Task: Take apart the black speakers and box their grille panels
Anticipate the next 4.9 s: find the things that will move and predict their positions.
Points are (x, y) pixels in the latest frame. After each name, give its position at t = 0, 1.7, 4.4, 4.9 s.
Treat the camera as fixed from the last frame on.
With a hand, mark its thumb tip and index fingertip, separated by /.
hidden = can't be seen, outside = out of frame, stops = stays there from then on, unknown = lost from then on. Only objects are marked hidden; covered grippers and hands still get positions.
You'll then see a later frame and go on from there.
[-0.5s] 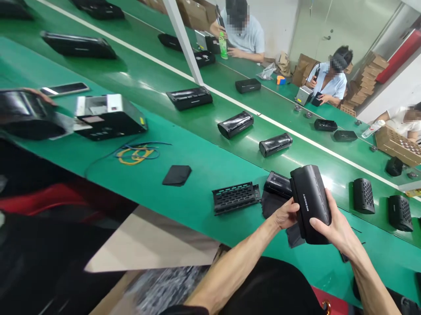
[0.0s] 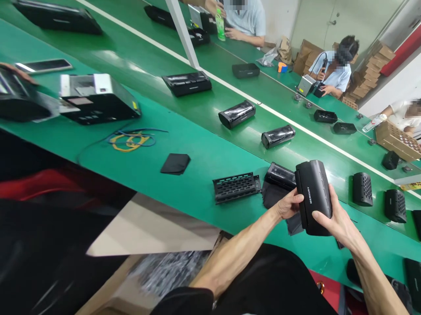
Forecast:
black cylindrical speaker: (315, 197) (335, 207) (348, 178) (348, 178)
black perforated grille panel: (300, 199) (311, 215) (351, 179) (351, 179)
black perforated grille panel: (236, 187) (236, 187) (253, 199) (277, 216)
black fabric liner: (294, 226) hidden (298, 224) (312, 215)
left hand: (303, 198)/(311, 189) (305, 194)/(319, 201) (253, 187)/(248, 190) (278, 202)/(273, 205)
right hand: (313, 211)/(330, 185) (317, 221)/(333, 192) (304, 223)/(303, 226) (317, 202)/(318, 205)

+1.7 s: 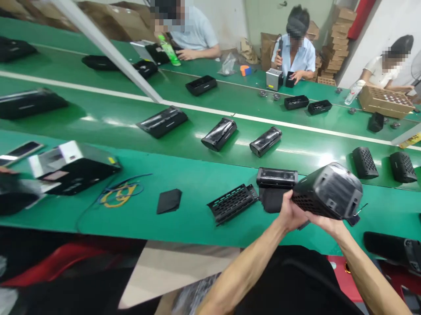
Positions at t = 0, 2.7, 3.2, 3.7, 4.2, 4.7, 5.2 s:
black cylindrical speaker: (329, 191) (337, 158) stops
black perforated grille panel: (311, 205) (340, 157) stops
black perforated grille panel: (232, 203) (250, 207) (279, 216) (287, 216) (283, 213) (291, 220) (295, 224)
black fabric liner: hidden (304, 216) (309, 206) (284, 207) (285, 215) (291, 221) (294, 226)
left hand: (292, 189)/(310, 191) (246, 197)/(244, 201) (276, 203)/(275, 206) (285, 207)/(281, 203) (277, 207)/(275, 204) (281, 212)/(278, 212) (283, 218)/(278, 212)
right hand: (309, 212)/(320, 178) (309, 214)/(310, 217) (312, 191)/(315, 193) (289, 204)/(293, 206) (294, 220)/(300, 215) (304, 221)/(306, 218) (308, 226)/(307, 219)

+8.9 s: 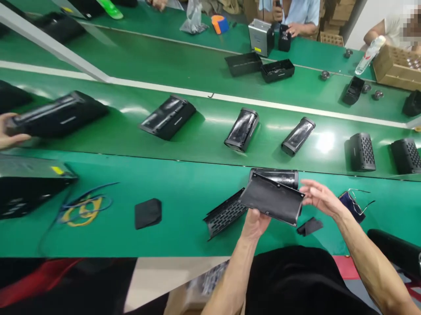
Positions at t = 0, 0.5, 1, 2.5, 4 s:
black cylindrical speaker: (298, 136) (322, 159) (365, 201) (288, 224) (312, 225)
black perforated grille panel: (273, 199) (245, 206) (277, 205) (278, 211) (303, 235)
black fabric liner: (273, 199) (245, 206) (277, 205) hidden hidden
left hand: (253, 209)/(262, 187) (217, 212)/(243, 188) (242, 201)/(285, 189) (270, 206)/(288, 186) (303, 206)/(318, 204)

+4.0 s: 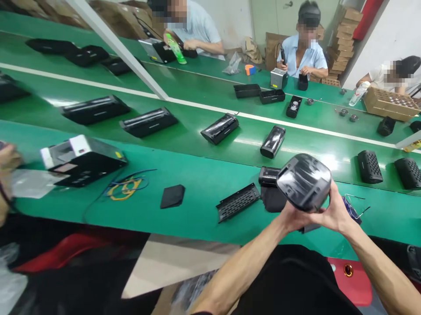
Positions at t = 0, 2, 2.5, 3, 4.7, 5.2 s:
black cylindrical speaker: (305, 184) (309, 218) (320, 209) (328, 154) (339, 154) (339, 154)
black perforated grille panel: (299, 207) (309, 217) (319, 209) (331, 153) (342, 152) (342, 152)
black perforated grille panel: (238, 203) (238, 203) (238, 203) (238, 206) (295, 217) (296, 218)
black fabric liner: (308, 223) (308, 223) (308, 223) (308, 223) (293, 220) (296, 225)
left hand: (300, 185)/(313, 189) (290, 212)/(288, 203) (284, 201)/(281, 189) (229, 211)/(217, 216) (277, 206)/(277, 204) (285, 210)/(284, 205)
right hand: (306, 213)/(323, 169) (326, 224)/(323, 219) (338, 207)/(333, 204) (335, 161)/(334, 165) (304, 210)/(308, 211) (312, 213)/(319, 218)

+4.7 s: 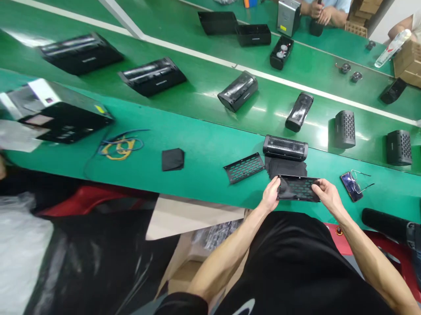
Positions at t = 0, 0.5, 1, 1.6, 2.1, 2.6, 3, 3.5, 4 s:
black perforated grille panel: (298, 189) (300, 191) (302, 193) (304, 196) (304, 194) (304, 191) (305, 190) (305, 189) (304, 186)
black fabric liner: (294, 191) (297, 196) (295, 196) (296, 201) (296, 201) (296, 199) (297, 198) (297, 197) (297, 194)
left hand: (280, 177)/(280, 175) (290, 183)/(288, 177) (289, 182)/(288, 179) (290, 189)/(290, 179) (292, 191)/(290, 178) (291, 191)/(290, 177) (293, 190)/(292, 177) stops
right hand: (310, 184)/(313, 185) (317, 188)/(322, 192) (320, 189)/(322, 196) (324, 190)/(323, 195) (323, 187)/(323, 193) (322, 186)/(322, 189) stops

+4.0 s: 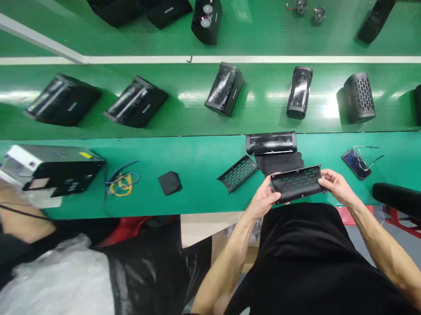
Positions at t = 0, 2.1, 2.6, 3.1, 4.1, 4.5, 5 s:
black cylindrical speaker: (299, 93) hidden (279, 81) (267, 141) (283, 185) (286, 212) (306, 190)
black perforated grille panel: (297, 184) (256, 172) (245, 149) (272, 146) (290, 165) (302, 182) (300, 181)
black fabric liner: (297, 186) (256, 172) (245, 149) hidden hidden hidden hidden
left hand: (283, 193)/(281, 173) (241, 157)/(271, 161) (224, 144)/(253, 135) (260, 140)/(287, 133) (270, 152)/(269, 128) (269, 172)/(269, 122) (280, 182)/(282, 151)

